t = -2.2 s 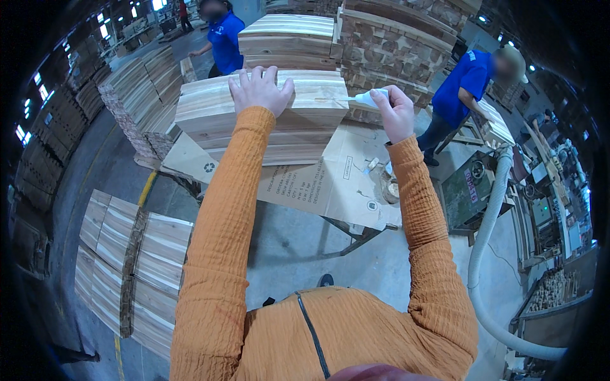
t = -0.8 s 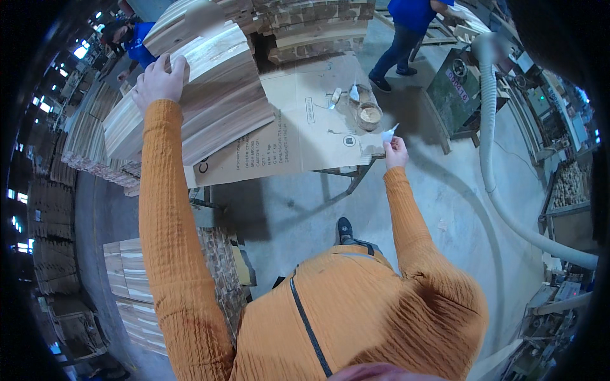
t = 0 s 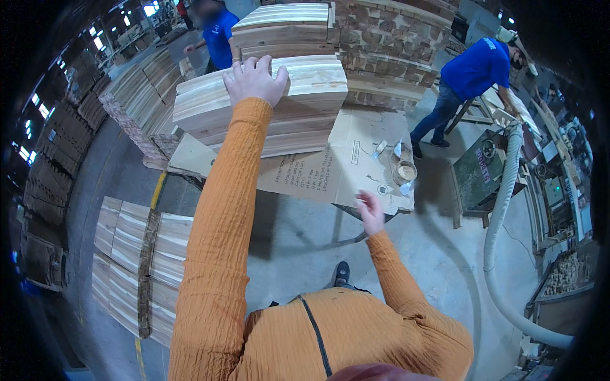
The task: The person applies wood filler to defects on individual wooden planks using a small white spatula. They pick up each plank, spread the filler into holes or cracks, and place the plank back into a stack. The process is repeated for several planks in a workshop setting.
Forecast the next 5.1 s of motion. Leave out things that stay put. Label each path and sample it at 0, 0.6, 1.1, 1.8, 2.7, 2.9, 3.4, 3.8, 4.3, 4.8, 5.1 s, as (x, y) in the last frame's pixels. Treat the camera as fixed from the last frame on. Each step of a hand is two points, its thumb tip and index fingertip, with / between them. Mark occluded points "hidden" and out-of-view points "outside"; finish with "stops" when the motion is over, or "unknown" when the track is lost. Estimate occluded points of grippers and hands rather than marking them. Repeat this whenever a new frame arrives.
bundle of striped wooden panels: (262, 103) (264, 138) (264, 152) (267, 148) (265, 145) (262, 136) (260, 141) (267, 139) (292, 164) (308, 181) (307, 159)
left hand: (279, 70)/(264, 59) (280, 123)/(270, 104) (279, 143)/(270, 123) (282, 141)/(272, 120) (279, 134)/(272, 114) (278, 123)/(270, 104) (278, 126)/(269, 106) (283, 124)/(273, 105) (226, 169)/(230, 153) (239, 188)/(255, 186) (229, 171)/(247, 166)
right hand: (358, 202)/(362, 190) (296, 158)/(281, 160) (299, 171)/(285, 171) (303, 168)/(288, 171) (367, 190)/(362, 188) (404, 201)/(401, 201) (315, 177)/(310, 178) (305, 159)/(297, 161) (336, 175)/(324, 175) (359, 198)/(349, 203) (353, 167)/(347, 174)

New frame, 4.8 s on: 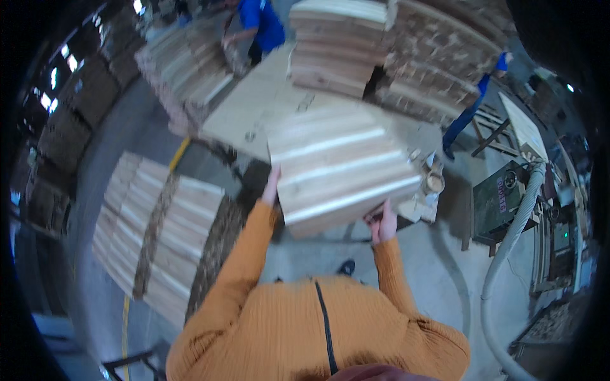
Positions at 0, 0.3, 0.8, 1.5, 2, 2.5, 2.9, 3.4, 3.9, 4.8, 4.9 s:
bundle of striped wooden panels: (341, 171) (344, 151) (334, 113) (324, 90) (319, 91) (335, 94) (330, 77) (326, 72) (311, 73) (306, 75) (308, 78)
left hand: (275, 164)/(288, 166) (268, 144)/(286, 143) (286, 148)/(264, 131) (271, 113)/(240, 88) (245, 98)/(229, 76) (284, 99)/(250, 77) (287, 76)/(246, 62) (297, 76)/(250, 63) (298, 76)/(257, 59) (304, 80)/(261, 60) (304, 81)/(261, 61)
right hand: (390, 198)/(378, 200) (392, 167)/(385, 172) (383, 115)/(380, 125) (371, 97)/(368, 102) (451, 157)/(450, 164) (433, 187)/(432, 185) (429, 189)/(430, 187) (435, 139)/(438, 139) (276, 52)/(279, 50) (278, 55)/(269, 55) (280, 55)/(268, 54)

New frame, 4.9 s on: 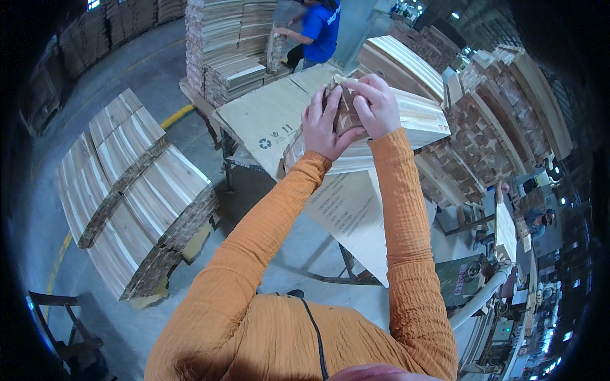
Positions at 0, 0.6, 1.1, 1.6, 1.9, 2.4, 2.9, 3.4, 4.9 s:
left hand: (365, 132)/(337, 88) (367, 140)/(338, 95) (369, 140)/(341, 95) (363, 131)/(341, 90) (364, 132)/(337, 90) (363, 133)/(338, 92) (362, 133)/(339, 93) (363, 134)/(337, 91) (353, 126)/(324, 87)
right hand: (360, 95)/(349, 87) (362, 110)/(351, 99) (366, 108)/(363, 90) (345, 119)/(351, 92) (342, 121)/(352, 91) (342, 124)/(350, 90) (340, 125)/(350, 92) (340, 124)/(352, 91) (439, 196)/(441, 189)

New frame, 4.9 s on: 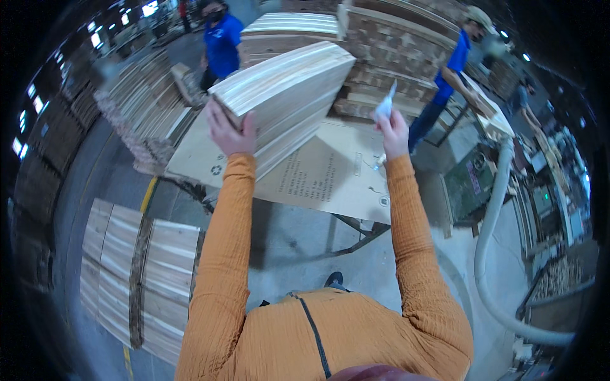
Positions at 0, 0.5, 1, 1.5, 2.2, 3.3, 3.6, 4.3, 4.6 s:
small white glue bottle with nozzle: (384, 108) (264, 48) (257, 62) (254, 67) (250, 69) (251, 69) (252, 68) (302, 42) (396, 144)
right hand: (381, 115)/(379, 108) (268, 37)/(268, 44) (254, 49)/(258, 58) (252, 51)/(255, 59) (249, 52)/(255, 63) (252, 52)/(255, 63) (251, 52)/(256, 64) (313, 36)/(305, 41) (398, 145)/(395, 146)

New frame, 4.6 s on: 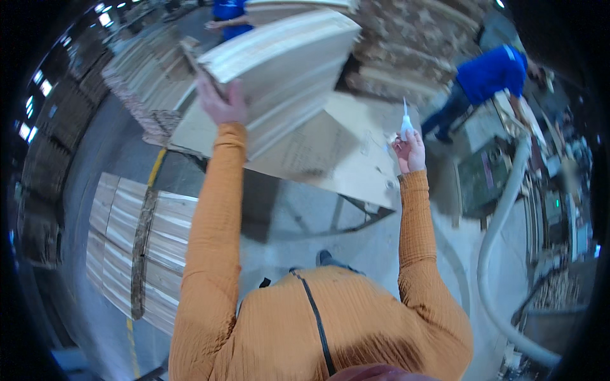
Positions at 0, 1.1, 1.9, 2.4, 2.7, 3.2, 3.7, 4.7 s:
bundle of striped wooden panels: (281, 81) (285, 78) (280, 104) (271, 95) (280, 91) (254, 108) (172, 208) (164, 235)
small white glue bottle with nozzle: (407, 127) (416, 186) stops
left hand: (238, 78)/(201, 68) (233, 99)/(200, 87) (228, 123)/(209, 110) (271, 182)/(274, 178) (278, 170)/(284, 170) (249, 164)/(266, 161) (191, 253)/(198, 262) (177, 268)/(177, 281)
right hand: (409, 128)/(406, 128) (424, 190)/(435, 175) (354, 77)/(329, 37) (303, 74)/(260, 33) (266, 51)/(270, 36) (220, 81)/(221, 44) (172, 181)/(164, 161) (180, 198)/(179, 198)

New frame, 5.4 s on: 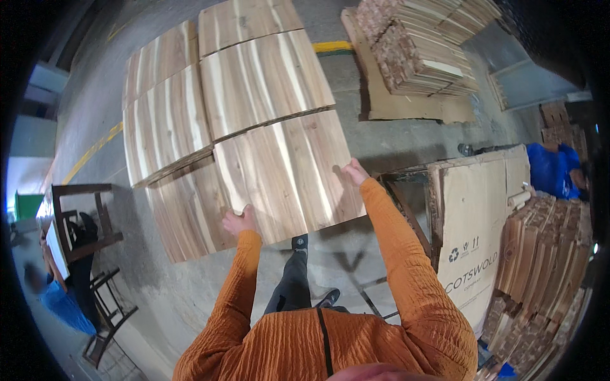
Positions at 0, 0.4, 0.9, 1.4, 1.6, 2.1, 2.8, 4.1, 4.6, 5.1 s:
bundle of striped wooden panels: (289, 176) (297, 168) (336, 194) stops
bundle of wooden panels with chalk-circled knots: (570, 255) (570, 255) (570, 255) (570, 255) (570, 255) (570, 276) (575, 260) (469, 368) (490, 356) (509, 343)
left hand: (248, 205)/(230, 210) (244, 193)/(228, 194) (409, 203)/(411, 191) (559, 251)/(560, 243) (574, 247)/(575, 234) (584, 247)/(590, 233) unknown
right hand: (338, 166)/(340, 158) (328, 187)/(337, 169) (445, 292)/(441, 289) (503, 329)/(502, 324) (512, 333)/(512, 329) (543, 329)/(545, 328) (564, 317)/(562, 310) outside (497, 375)/(499, 375) (518, 359)/(521, 357)

